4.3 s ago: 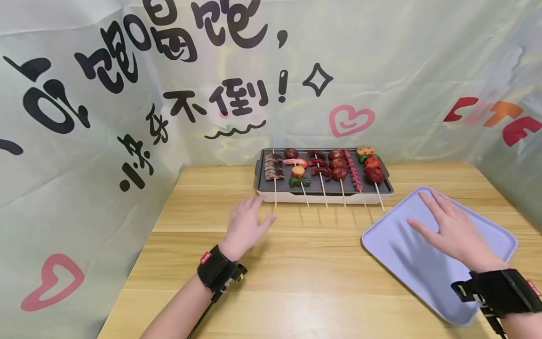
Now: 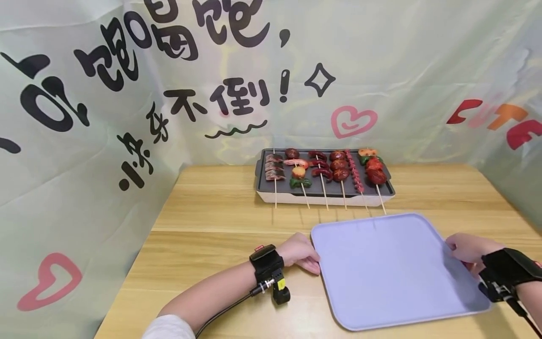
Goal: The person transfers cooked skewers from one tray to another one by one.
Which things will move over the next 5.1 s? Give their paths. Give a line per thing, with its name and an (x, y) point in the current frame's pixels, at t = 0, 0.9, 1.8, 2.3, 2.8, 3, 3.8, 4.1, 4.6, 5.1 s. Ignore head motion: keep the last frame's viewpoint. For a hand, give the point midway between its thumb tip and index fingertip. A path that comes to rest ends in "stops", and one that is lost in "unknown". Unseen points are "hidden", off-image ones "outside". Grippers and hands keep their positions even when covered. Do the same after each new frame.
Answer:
lavender plastic tray: (396, 266) (349, 263) (332, 259) stops
mixed vegetable and meat skewer: (373, 169) (373, 169) (373, 169) (373, 169) (373, 169) (373, 169) (373, 169) (373, 168) (373, 168) (389, 171)
left hand: (325, 263) (282, 249) (269, 244) stops

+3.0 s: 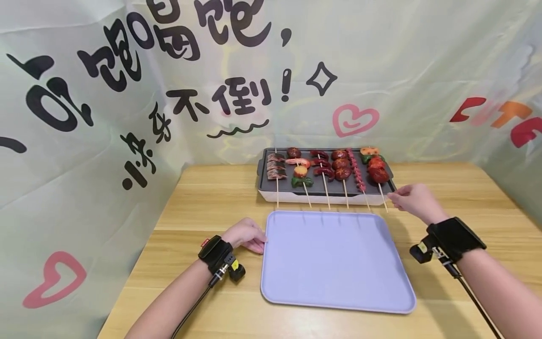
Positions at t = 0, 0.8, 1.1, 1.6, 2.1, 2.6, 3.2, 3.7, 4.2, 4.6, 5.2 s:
mixed vegetable and meat skewer: (376, 167) (376, 167) (375, 167) (376, 167) (391, 170) (391, 193) (392, 230) (386, 243) stops
right hand: (396, 198) (383, 200) (385, 199) (387, 199) (401, 210) (403, 242) (406, 291) (404, 301) (404, 305) (403, 306) (400, 307)

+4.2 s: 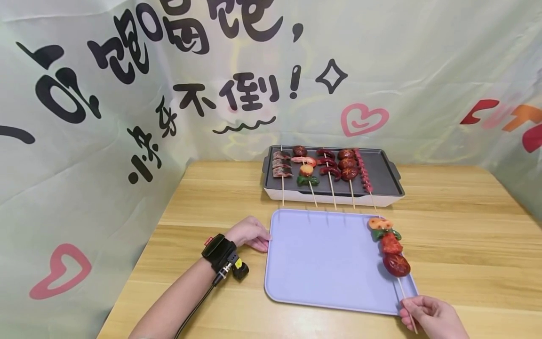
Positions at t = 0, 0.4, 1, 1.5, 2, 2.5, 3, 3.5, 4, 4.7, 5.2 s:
thin skewer of small red meat pieces: (364, 171) (364, 171) (364, 171) (364, 171) (364, 171) (364, 171) (363, 171) (364, 171) (366, 172) (374, 184) (380, 205)
right hand: (409, 308) (408, 309) (405, 310) (414, 277) (402, 215) (383, 202) (375, 202) (375, 202) (378, 202) (390, 227) (395, 262)

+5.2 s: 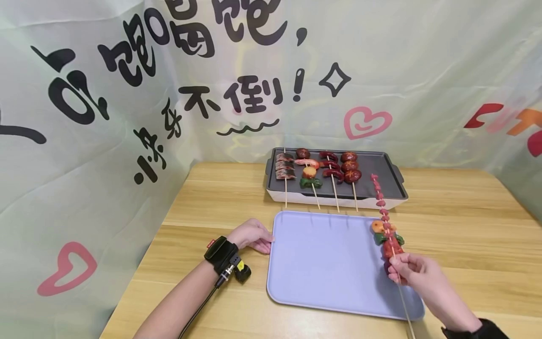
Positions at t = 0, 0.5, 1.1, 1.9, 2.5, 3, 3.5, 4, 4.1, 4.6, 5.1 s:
thin skewer of small red meat pieces: (383, 207) (379, 238) (374, 254) stops
right hand: (397, 265) (396, 304) (393, 316) (389, 313) (387, 313) (386, 314) (388, 308) (395, 245) (394, 235) (379, 205) (364, 202)

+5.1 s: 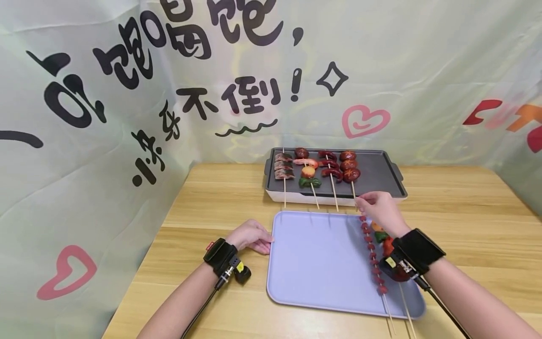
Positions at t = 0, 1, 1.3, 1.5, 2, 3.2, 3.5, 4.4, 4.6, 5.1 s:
three-mushroom skewer: (350, 166) (349, 165) (350, 165) (350, 162) (359, 160) (368, 209) (365, 220) (357, 236) stops
right hand: (363, 201) (358, 201) (360, 202) (362, 200) (370, 206) (385, 275) (384, 292) (376, 305) stops

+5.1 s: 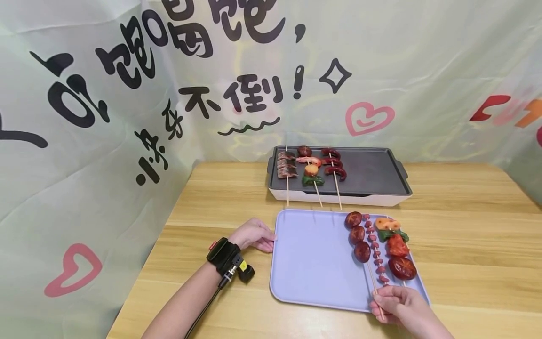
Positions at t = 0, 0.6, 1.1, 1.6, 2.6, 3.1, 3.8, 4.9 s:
right hand: (381, 303) (379, 302) (377, 304) (378, 292) (354, 209) (346, 201) (343, 198) (348, 204)

